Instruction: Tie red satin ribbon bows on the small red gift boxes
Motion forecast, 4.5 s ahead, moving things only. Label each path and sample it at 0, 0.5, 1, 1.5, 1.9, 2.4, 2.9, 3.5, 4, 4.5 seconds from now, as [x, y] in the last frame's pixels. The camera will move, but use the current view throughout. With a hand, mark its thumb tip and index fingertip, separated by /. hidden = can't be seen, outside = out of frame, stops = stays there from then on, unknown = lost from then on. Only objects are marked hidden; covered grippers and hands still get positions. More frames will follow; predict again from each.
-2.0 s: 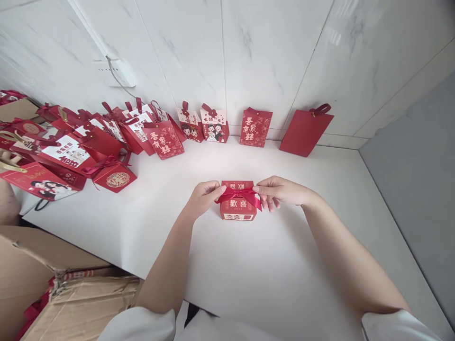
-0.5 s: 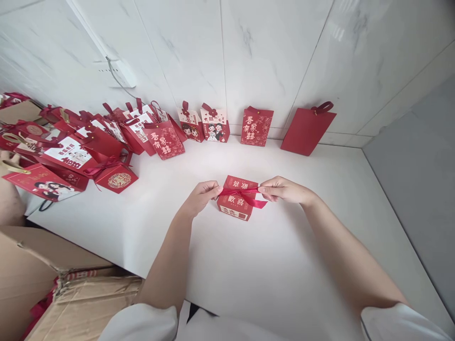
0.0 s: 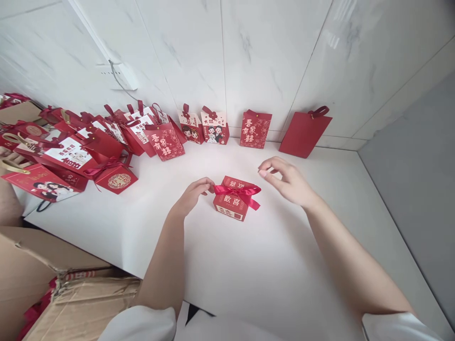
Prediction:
left hand: [210, 183]/[216, 190] [219, 188]/[217, 191] [222, 200]/[215, 211] [235, 215]/[232, 227] [225, 189]/[217, 199] [228, 186]/[233, 182] [236, 191]/[237, 187] [216, 184]/[223, 184] [234, 195]/[233, 194] [233, 195]/[232, 195]
right hand: [260, 174]/[259, 176] [236, 194]/[233, 191] [238, 190]/[238, 192] [239, 191]/[238, 193] [243, 188]/[238, 182] [236, 207]/[235, 205] [230, 208]/[227, 211] [228, 210]/[224, 208] [226, 216]/[221, 217] [224, 225]/[220, 226]

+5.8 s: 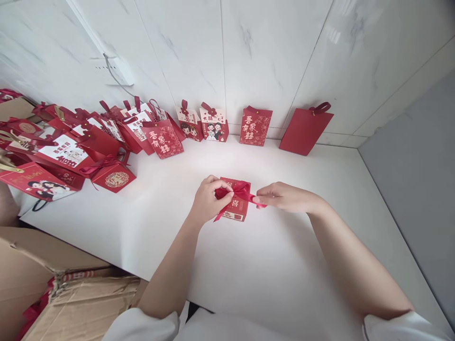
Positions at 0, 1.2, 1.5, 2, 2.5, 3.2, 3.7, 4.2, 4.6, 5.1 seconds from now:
left hand: [230, 193]/[230, 191] [216, 187]/[213, 193] [215, 187]/[212, 193] [220, 188]/[217, 195] [226, 185]/[223, 192] [231, 195]/[229, 191] [228, 189]/[228, 193] [224, 190]/[226, 191] [220, 188]/[217, 194] [221, 187]/[222, 188]
right hand: [257, 197]/[264, 206] [251, 185]/[247, 180] [252, 187]/[246, 181] [246, 176]/[254, 196] [245, 184]/[246, 190] [249, 186]/[251, 188] [249, 186]/[249, 186] [250, 182]/[245, 177] [253, 185]/[248, 184] [255, 186]/[249, 184]

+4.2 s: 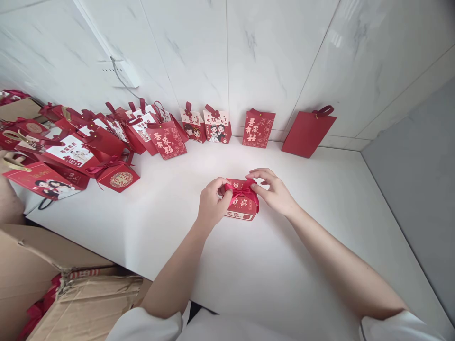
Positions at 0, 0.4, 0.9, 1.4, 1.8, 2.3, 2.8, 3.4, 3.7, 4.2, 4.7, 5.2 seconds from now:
small red gift box with satin ribbon bow: [240, 200] [240, 199] [238, 196] [237, 203] [237, 202] [241, 202] [240, 197] [240, 192] [240, 191] [238, 190] [233, 189] [229, 187]
left hand: [228, 191]/[230, 192] [224, 189]/[220, 195] [225, 188]/[225, 189] [227, 188]/[223, 195] [227, 187]/[217, 207] [232, 193]/[224, 206] [229, 188]/[220, 199] [227, 184]/[221, 194] [227, 184]/[220, 194] [225, 182]/[218, 192] [216, 180]/[214, 187] [207, 175]/[209, 180]
right hand: [253, 184]/[249, 178] [256, 186]/[252, 185] [258, 188]/[252, 185] [250, 185]/[258, 193] [251, 180]/[258, 188] [253, 187]/[263, 201] [253, 180]/[261, 194] [254, 176]/[262, 189] [255, 176]/[264, 189] [252, 176]/[259, 188] [266, 168]/[259, 170] [279, 169]/[271, 183]

